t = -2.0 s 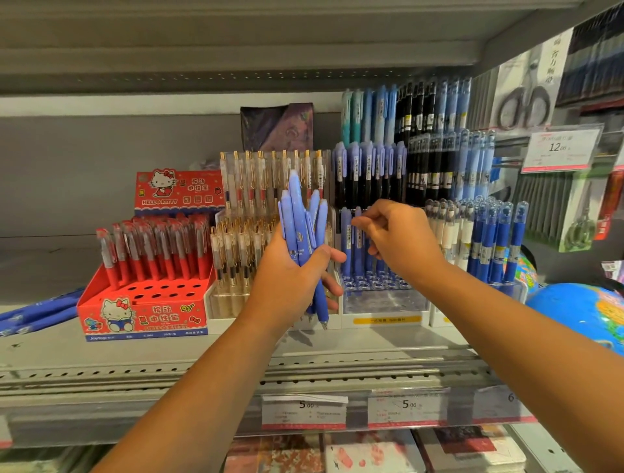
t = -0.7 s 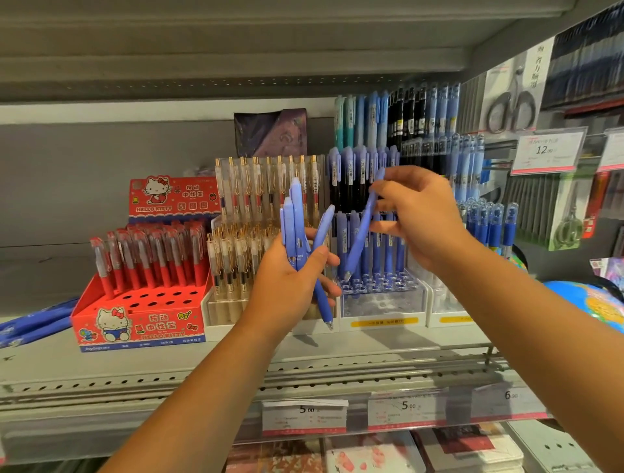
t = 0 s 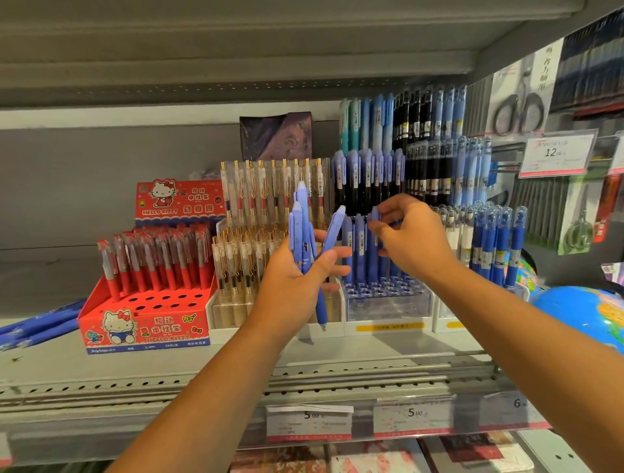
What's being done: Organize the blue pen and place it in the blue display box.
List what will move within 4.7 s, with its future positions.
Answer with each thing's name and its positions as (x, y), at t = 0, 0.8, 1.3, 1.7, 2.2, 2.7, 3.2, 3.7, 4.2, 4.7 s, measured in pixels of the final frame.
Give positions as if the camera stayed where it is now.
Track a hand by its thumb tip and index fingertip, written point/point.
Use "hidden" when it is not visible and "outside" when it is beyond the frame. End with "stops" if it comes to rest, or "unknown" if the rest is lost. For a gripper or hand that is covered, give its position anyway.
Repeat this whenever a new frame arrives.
bunch of blue pens: (307, 250) (311, 252) (319, 259) (303, 251) (309, 261) (315, 263) (314, 260) (320, 263) (312, 259) (311, 261)
blue pen: hidden hidden (341, 257) (369, 238) (388, 235) (385, 250) hidden hidden hidden hidden
blue pen: hidden hidden hidden hidden hidden hidden hidden (337, 269) (396, 236) (398, 249)
left hand: (329, 249)/(329, 238) (333, 248)/(330, 233) (348, 262)/(349, 243) (328, 247)/(333, 244) (330, 245)/(335, 257) (332, 255)/(338, 254) (323, 246)/(341, 265) (334, 256)/(350, 252) (326, 259)/(335, 253) (322, 250)/(339, 254)
right hand: (369, 218)/(374, 211) (371, 219)/(368, 207) (344, 238)/(349, 222) (378, 209)/(383, 194) (386, 206)/(392, 191) (386, 228)/(389, 219) (373, 224)/(369, 208) (350, 232)/(350, 229) (410, 189)/(405, 177) (407, 212)/(395, 199)

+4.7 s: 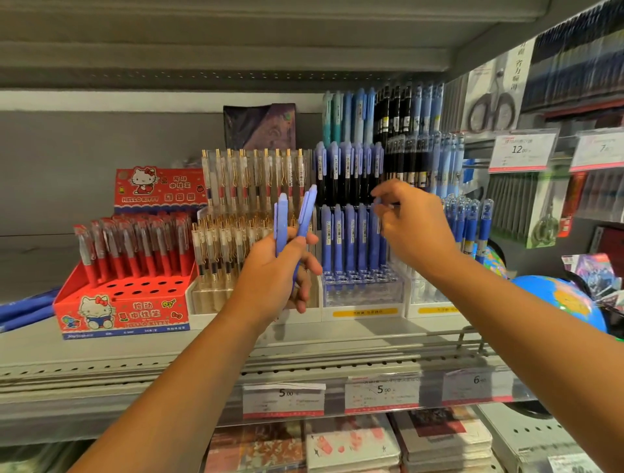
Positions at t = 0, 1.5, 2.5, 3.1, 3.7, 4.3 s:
bunch of blue pens: (290, 248) (301, 256) hidden hidden hidden hidden
blue pen: hidden (360, 237) (383, 238) (384, 238) (386, 239) hidden
blue pen: hidden hidden (318, 256) (319, 267) (322, 275) (338, 255)
left hand: (300, 238)/(316, 242) (328, 246)/(330, 257) (319, 250)/(324, 242) (315, 259)/(324, 245) (318, 267)/(330, 246) (330, 251)/(342, 230)
right hand: (384, 203)/(372, 190) (372, 207)/(381, 178) (388, 221)/(386, 201) (410, 238)/(390, 188) (411, 232)/(395, 189) (340, 216)/(342, 207)

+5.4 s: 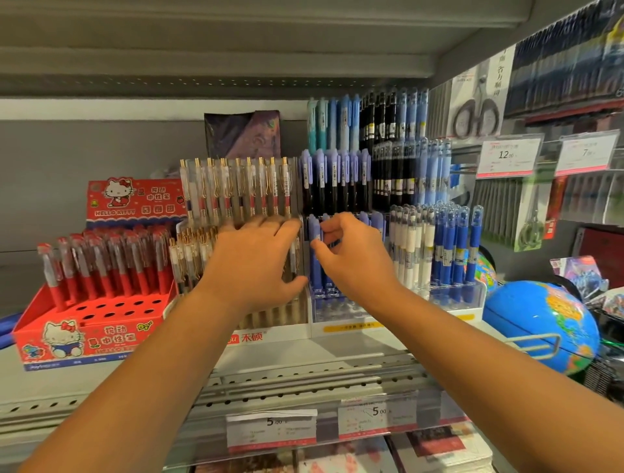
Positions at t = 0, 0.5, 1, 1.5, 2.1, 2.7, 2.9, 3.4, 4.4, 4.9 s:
bunch of blue pens: (8, 332) (8, 332) (8, 332) (8, 332) outside outside (5, 330) outside (234, 319) (290, 249)
blue pen: hidden hidden hidden hidden hidden (10, 338) (22, 333) outside (324, 340) (364, 247)
left hand: (308, 275)/(296, 216) (303, 280)/(288, 215) (125, 332)/(124, 306) outside (3, 336)/outside outside outside/(29, 309) outside (260, 311)/(251, 316) (315, 229)/(322, 239)
right hand: (313, 235)/(320, 223) (314, 247)/(316, 220) (153, 335)/(150, 307) outside (17, 325)/(27, 328) (10, 334)/(7, 330) (21, 320)/(22, 319) outside (326, 295)/(320, 285) (372, 220)/(383, 194)

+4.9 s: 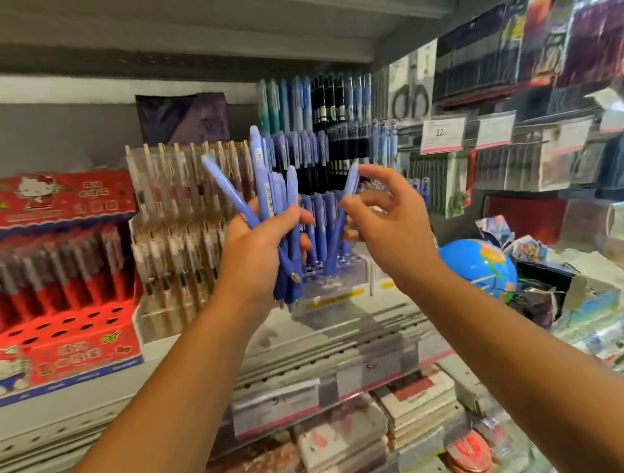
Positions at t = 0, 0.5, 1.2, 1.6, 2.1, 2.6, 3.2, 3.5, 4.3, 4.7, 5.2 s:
bunch of blue pens: (276, 229) (278, 239) (273, 244) (270, 241) (268, 240) (276, 243) (276, 246) (277, 242) (274, 242) (280, 245) (280, 247)
blue pen: (340, 221) (307, 221) (317, 236) hidden hidden hidden hidden hidden hidden hidden hidden
blue pen: hidden hidden hidden (304, 259) (337, 209) (330, 220) (327, 234) (329, 233) hidden hidden hidden
left hand: (297, 207)/(310, 214) (294, 219)/(292, 212) (289, 230)/(287, 223) (292, 231)/(294, 233) (287, 229)/(279, 225) (294, 232)/(292, 232) (298, 233)/(291, 227) (299, 233)/(292, 225) (297, 232)/(289, 225) (297, 224)/(298, 246) (299, 225)/(298, 241)
right hand: (346, 195)/(354, 170) (304, 207)/(308, 182) (313, 210)/(309, 202) (304, 222)/(296, 209) (351, 185)/(352, 163) (330, 196)/(331, 170) (313, 215)/(317, 205) (323, 204)/(325, 190) (352, 182)/(354, 169) (346, 184)/(347, 168) (327, 207)/(327, 193)

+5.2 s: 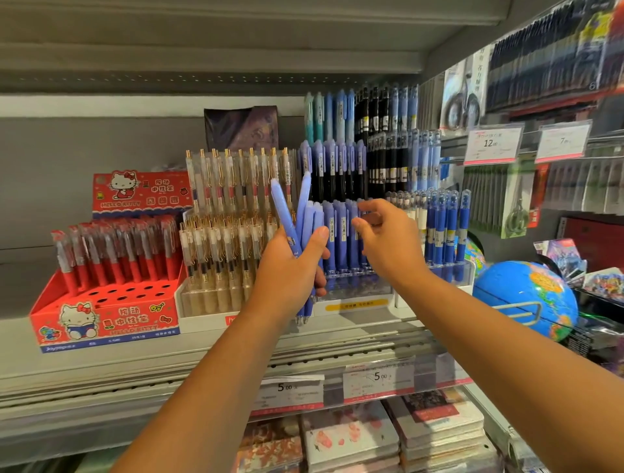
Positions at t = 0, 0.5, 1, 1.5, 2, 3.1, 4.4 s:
blue pen: hidden hidden (319, 261) (352, 242) (378, 221) (376, 236) hidden
left hand: (322, 227)/(321, 243) (319, 241)/(321, 240) (328, 239)/(335, 237) (316, 233)/(319, 227) (319, 230)/(329, 226) (328, 237)/(333, 231) (320, 231)/(330, 234)
right hand: (356, 213)/(359, 200) (355, 219)/(360, 196) (330, 228)/(327, 225) (360, 205)/(364, 197) (382, 188)/(389, 179) (363, 220)/(371, 208) (400, 189)/(407, 174)

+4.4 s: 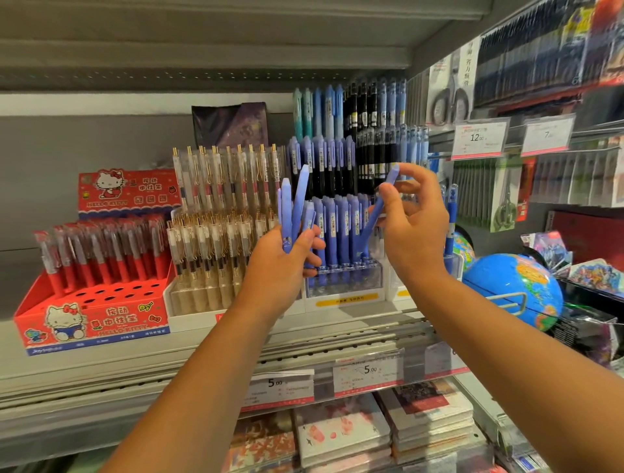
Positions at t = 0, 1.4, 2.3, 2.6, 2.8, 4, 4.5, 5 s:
bunch of blue pens: (294, 238) (295, 241) (286, 234) (267, 226) (260, 226) (282, 225) (291, 231) hidden
blue pen: (376, 212) (377, 229) hidden hidden hidden hidden hidden hidden
blue pen: hidden hidden (305, 248) (317, 227) (328, 224) (319, 239) hidden hidden
blue pen: hidden hidden hidden hidden hidden hidden (308, 219) (333, 215)
left hand: (309, 227)/(319, 230) (309, 229)/(313, 230) (301, 223)/(310, 219) (282, 212)/(295, 214) (277, 209)/(287, 219) (291, 213)/(299, 209) (304, 220)/(317, 213) (295, 215)/(307, 219)
right hand: (387, 184)/(394, 168) (374, 222)/(380, 211) (317, 220)/(315, 224) (336, 201)/(336, 202) (346, 197)/(350, 185) (314, 220)/(312, 210) (320, 189)/(325, 176) (345, 181)/(352, 164)

